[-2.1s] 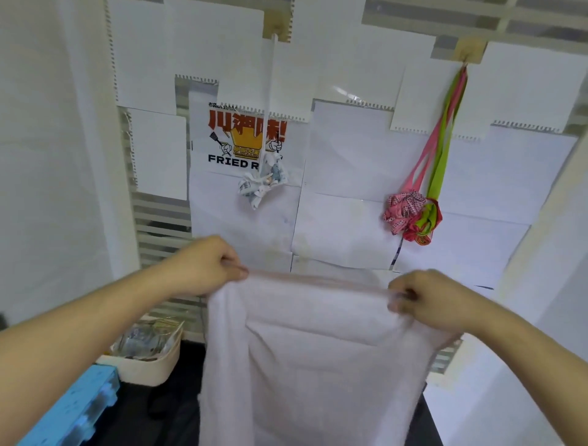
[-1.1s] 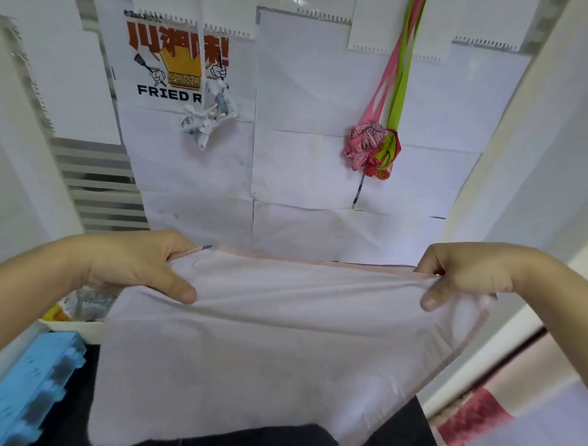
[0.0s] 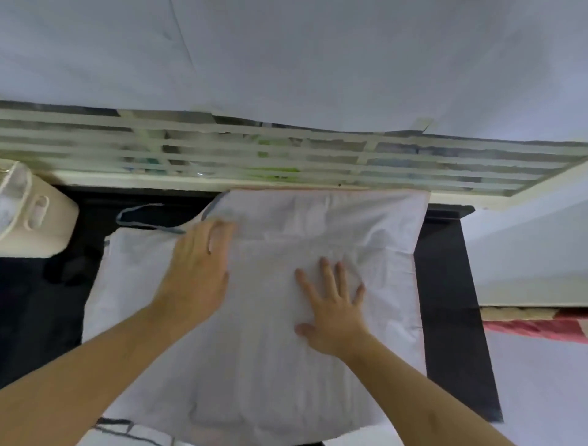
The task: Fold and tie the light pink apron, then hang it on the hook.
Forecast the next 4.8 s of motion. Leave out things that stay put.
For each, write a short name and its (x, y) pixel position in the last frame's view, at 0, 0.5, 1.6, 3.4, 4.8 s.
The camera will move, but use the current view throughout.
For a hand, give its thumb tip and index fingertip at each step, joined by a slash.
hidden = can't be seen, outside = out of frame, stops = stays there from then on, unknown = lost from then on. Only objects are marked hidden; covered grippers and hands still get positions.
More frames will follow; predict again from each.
light pink apron with blue straps: (266, 308) (267, 311) (266, 351) (246, 363) (275, 395)
left hand: (225, 283)/(228, 229) (242, 375)/(267, 305) outside/(328, 409) (49, 412)/(25, 399) (193, 415)/(195, 426)
right hand: (296, 326)/(301, 269) (306, 364)/(315, 330) outside/(421, 428) (504, 435)/(543, 429) outside

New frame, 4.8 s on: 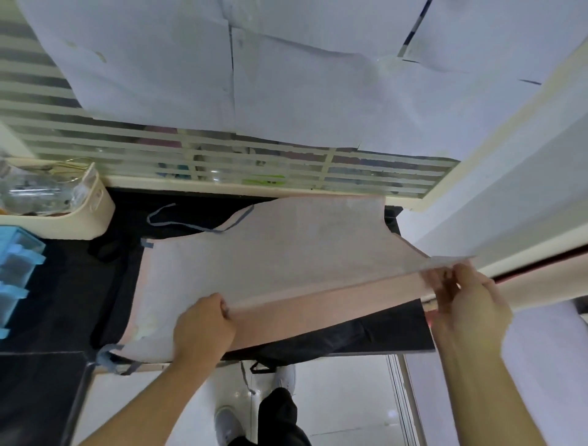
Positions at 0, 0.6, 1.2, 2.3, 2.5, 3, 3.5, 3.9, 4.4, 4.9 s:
light pink apron with blue straps: (280, 276) (310, 262) (312, 244) (299, 243) (295, 246) (294, 252) (292, 251) stops
left hand: (221, 317)/(224, 319) (204, 234)/(208, 225) (259, 186)/(258, 186) (211, 177)/(217, 167) (262, 247)/(269, 232) (205, 251)/(188, 241) (193, 255)/(188, 252) (193, 237)/(192, 235) (227, 256)/(227, 237) (303, 288)/(298, 248)
right hand: (453, 268)/(457, 272) (436, 238)/(430, 242) (392, 224)/(400, 221) (319, 275)/(316, 250) (310, 265)/(310, 239) (305, 270)/(303, 244) (313, 272)/(303, 246) (311, 265)/(303, 243) (307, 272)/(304, 242) (303, 291)/(302, 253)

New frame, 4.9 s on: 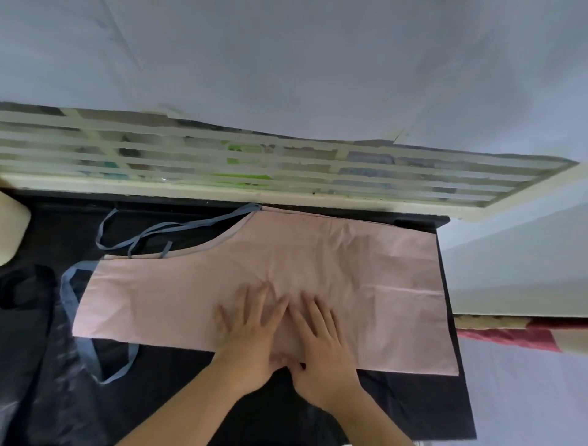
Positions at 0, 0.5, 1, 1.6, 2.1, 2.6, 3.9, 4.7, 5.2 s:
light pink apron with blue straps: (276, 290) (297, 286) (320, 303) (311, 321) (309, 322) (305, 298) (290, 302) (286, 303) (285, 300)
left hand: (291, 351)/(288, 289) (252, 360)/(248, 303) (103, 367)/(111, 360) (37, 299)/(51, 291) (44, 341)/outside (249, 351)/(258, 341) (295, 319)/(280, 278) (289, 337)/(273, 279) (253, 287)/(229, 269)
right hand: (291, 357)/(293, 300) (365, 357)/(342, 333) (407, 341)/(385, 338) (405, 345)/(395, 337) (403, 353)/(388, 360) (419, 345)/(396, 340) (364, 304)/(357, 273) (436, 307)/(443, 314) (318, 311)/(311, 310)

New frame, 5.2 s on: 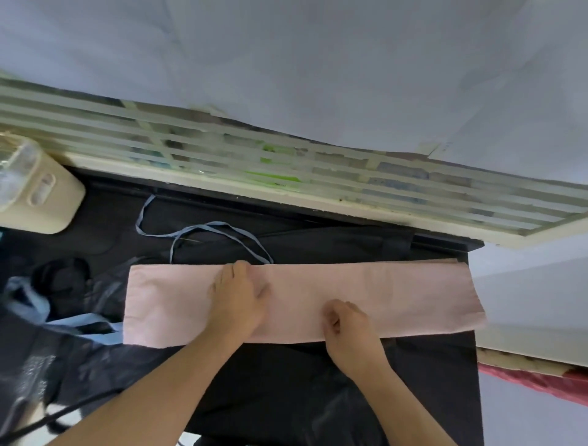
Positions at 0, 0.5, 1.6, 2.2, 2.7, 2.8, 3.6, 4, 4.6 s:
light pink apron with blue straps: (299, 302) (292, 303) (292, 307) (297, 299) (303, 302) (304, 301) (216, 301) (212, 306) (211, 307)
left hand: (269, 284)/(249, 263) (242, 233)/(241, 242) (312, 333)/(312, 288) (294, 325)/(266, 270) (294, 330)/(285, 303) (300, 328)/(301, 310) (163, 286)/(205, 274) (148, 308)/(161, 284) (137, 330)/(136, 294)
right hand: (330, 318)/(323, 315) (321, 327)/(316, 324) (348, 340)/(347, 302) (423, 316)/(428, 323) (425, 316)/(436, 293) (424, 316)/(437, 290) (216, 341)/(207, 274) (208, 359)/(188, 295) (296, 332)/(318, 311)

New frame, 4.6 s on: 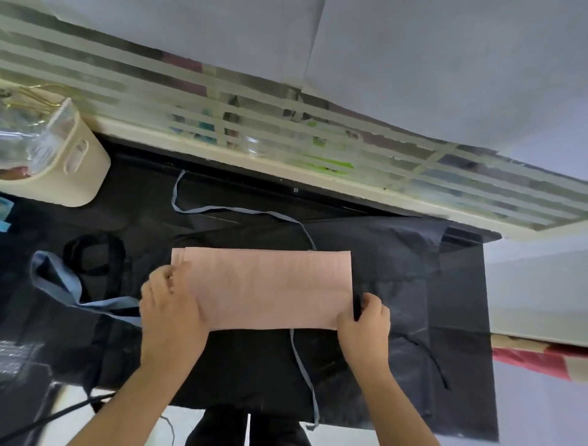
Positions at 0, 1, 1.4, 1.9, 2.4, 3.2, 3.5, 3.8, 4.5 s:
light pink apron with blue straps: (262, 289) (258, 290) (258, 289) (260, 290) (256, 287) (229, 293) (215, 286) (200, 285) (205, 294)
left hand: (188, 311)/(185, 274) (282, 317)/(268, 270) (322, 308)/(308, 262) (329, 319)/(308, 262) (325, 321)/(306, 263) (273, 325)/(262, 253) (228, 325)/(214, 263) (182, 263)/(200, 275) (174, 269)/(177, 275)
right hand: (345, 314)/(362, 295) (355, 274)/(351, 292) (346, 268)/(344, 281) (345, 250)/(341, 271) (339, 312)/(343, 320) (270, 309)/(284, 327) (222, 305)/(232, 316) (168, 297)/(165, 309) (216, 300)/(220, 288)

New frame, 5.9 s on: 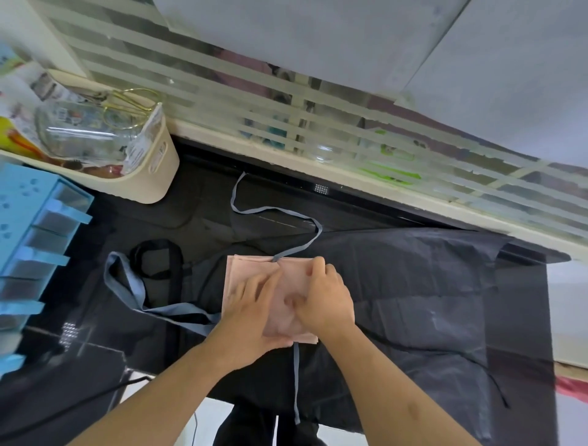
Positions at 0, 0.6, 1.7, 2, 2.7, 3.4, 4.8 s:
light pink apron with blue straps: (274, 299) (272, 297) (314, 308) (313, 308) (297, 301) (283, 293) (284, 298)
left hand: (294, 334)/(278, 267) (285, 324)/(270, 264) (309, 335)/(291, 264) (300, 341)/(315, 285) (304, 304)/(312, 272) (268, 271)/(272, 260) (274, 302)/(268, 287)
right hand: (292, 295)/(310, 267) (297, 311)/(303, 302) (352, 319)/(359, 308) (342, 318)/(348, 319) (306, 317)/(306, 305) (249, 323)/(264, 297) (296, 305)/(306, 298)

